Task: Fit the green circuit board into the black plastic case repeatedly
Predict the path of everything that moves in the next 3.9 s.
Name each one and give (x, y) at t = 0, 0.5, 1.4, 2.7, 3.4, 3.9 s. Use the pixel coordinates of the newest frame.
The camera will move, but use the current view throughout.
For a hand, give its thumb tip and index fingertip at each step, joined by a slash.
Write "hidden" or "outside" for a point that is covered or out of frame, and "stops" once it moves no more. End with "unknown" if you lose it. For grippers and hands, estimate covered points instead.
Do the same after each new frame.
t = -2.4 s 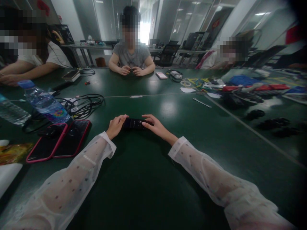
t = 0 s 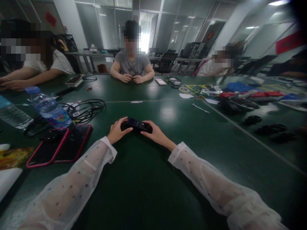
black plastic case: (139, 125) (159, 110) (165, 116) (164, 115) (141, 117) (138, 125)
right hand: (142, 133)/(142, 122) (159, 118)/(165, 110) (164, 119)/(170, 117) (163, 120)/(167, 113) (147, 125)/(149, 113) (142, 133)/(141, 121)

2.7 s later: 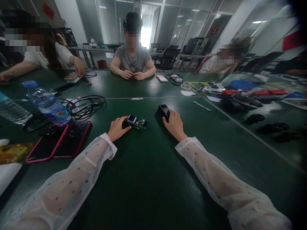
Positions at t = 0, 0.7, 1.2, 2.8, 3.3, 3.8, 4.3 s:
black plastic case: (165, 112) (142, 114) (139, 122) (136, 127) (136, 126) (136, 126) (137, 123)
right hand: (164, 117)/(169, 110) (147, 122)/(149, 109) (142, 130)/(142, 118) (144, 126)/(144, 122) (145, 125)/(145, 122) (146, 123)/(145, 122) (147, 122)/(147, 122)

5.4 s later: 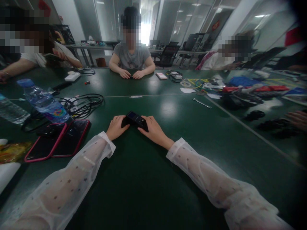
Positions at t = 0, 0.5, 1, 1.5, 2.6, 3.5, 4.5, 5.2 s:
black plastic case: (137, 121) (145, 112) (167, 111) (164, 110) stops
right hand: (140, 129)/(140, 116) (149, 121)/(152, 107) (166, 115)/(172, 109) (164, 115)/(171, 110) stops

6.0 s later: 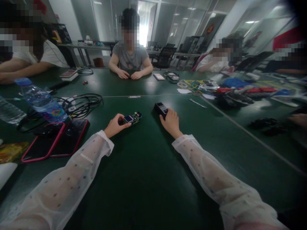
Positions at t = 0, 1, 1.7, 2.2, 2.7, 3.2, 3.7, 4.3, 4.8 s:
black plastic case: (162, 110) (162, 110) (162, 110) (162, 110) (160, 108) (135, 114) (132, 119) (132, 122) (133, 124)
left hand: (130, 125)/(125, 120) (127, 121)/(128, 115) (124, 119)/(127, 113) (125, 119)/(127, 114) (126, 119)/(126, 115) (126, 120)/(125, 116) (120, 113)/(124, 113) (122, 115)/(125, 114) (122, 115)/(126, 116)
right hand: (162, 115)/(168, 109) (161, 115)/(168, 109) (162, 115)/(168, 109) (161, 115)/(168, 107) (161, 114)/(164, 105) (139, 124)/(139, 111) (138, 126)/(137, 114) (136, 129)/(135, 117) (136, 127)/(136, 117)

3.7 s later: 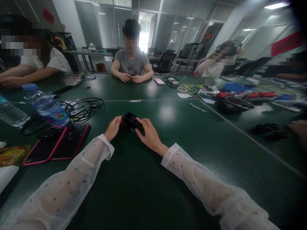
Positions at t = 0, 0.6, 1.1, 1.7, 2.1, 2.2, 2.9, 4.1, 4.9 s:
black plastic case: (133, 123) (133, 126) (133, 128) (134, 128) (134, 127) (134, 126) (135, 127) (136, 125) (172, 110)
left hand: (121, 117)/(125, 117) (123, 118)/(126, 118) (123, 119)/(127, 120) (125, 120)/(128, 121) (125, 120)/(128, 120) (125, 120)/(128, 120) (125, 120)/(128, 121) (130, 127)/(128, 119) (128, 127)/(128, 119)
right hand: (138, 130)/(137, 118) (137, 133)/(135, 121) (136, 131)/(136, 121) (139, 128)/(139, 121) (141, 125)/(142, 121) (141, 125)/(142, 121) (140, 125)/(142, 122) (137, 130)/(139, 121) (169, 113)/(176, 110)

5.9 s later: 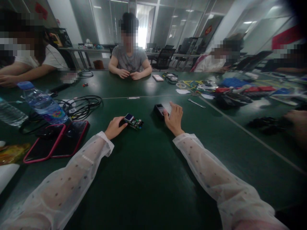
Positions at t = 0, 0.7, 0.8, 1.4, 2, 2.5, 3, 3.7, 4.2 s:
black plastic case: (161, 111) (160, 111) (160, 111) (151, 109) (136, 119) (135, 122) stops
left hand: (127, 124)/(127, 118) (127, 123)/(126, 119) (127, 124)/(126, 119) (127, 124)/(127, 119) (126, 124)/(127, 118) (122, 117)/(126, 115) stops
right hand: (164, 110)/(169, 102) (157, 117)/(159, 106) (158, 117)/(160, 107) (152, 118)/(153, 107) (139, 126)/(140, 116) (137, 130)/(136, 117) (135, 132)/(133, 121) (140, 122)/(139, 117) (142, 122)/(140, 117)

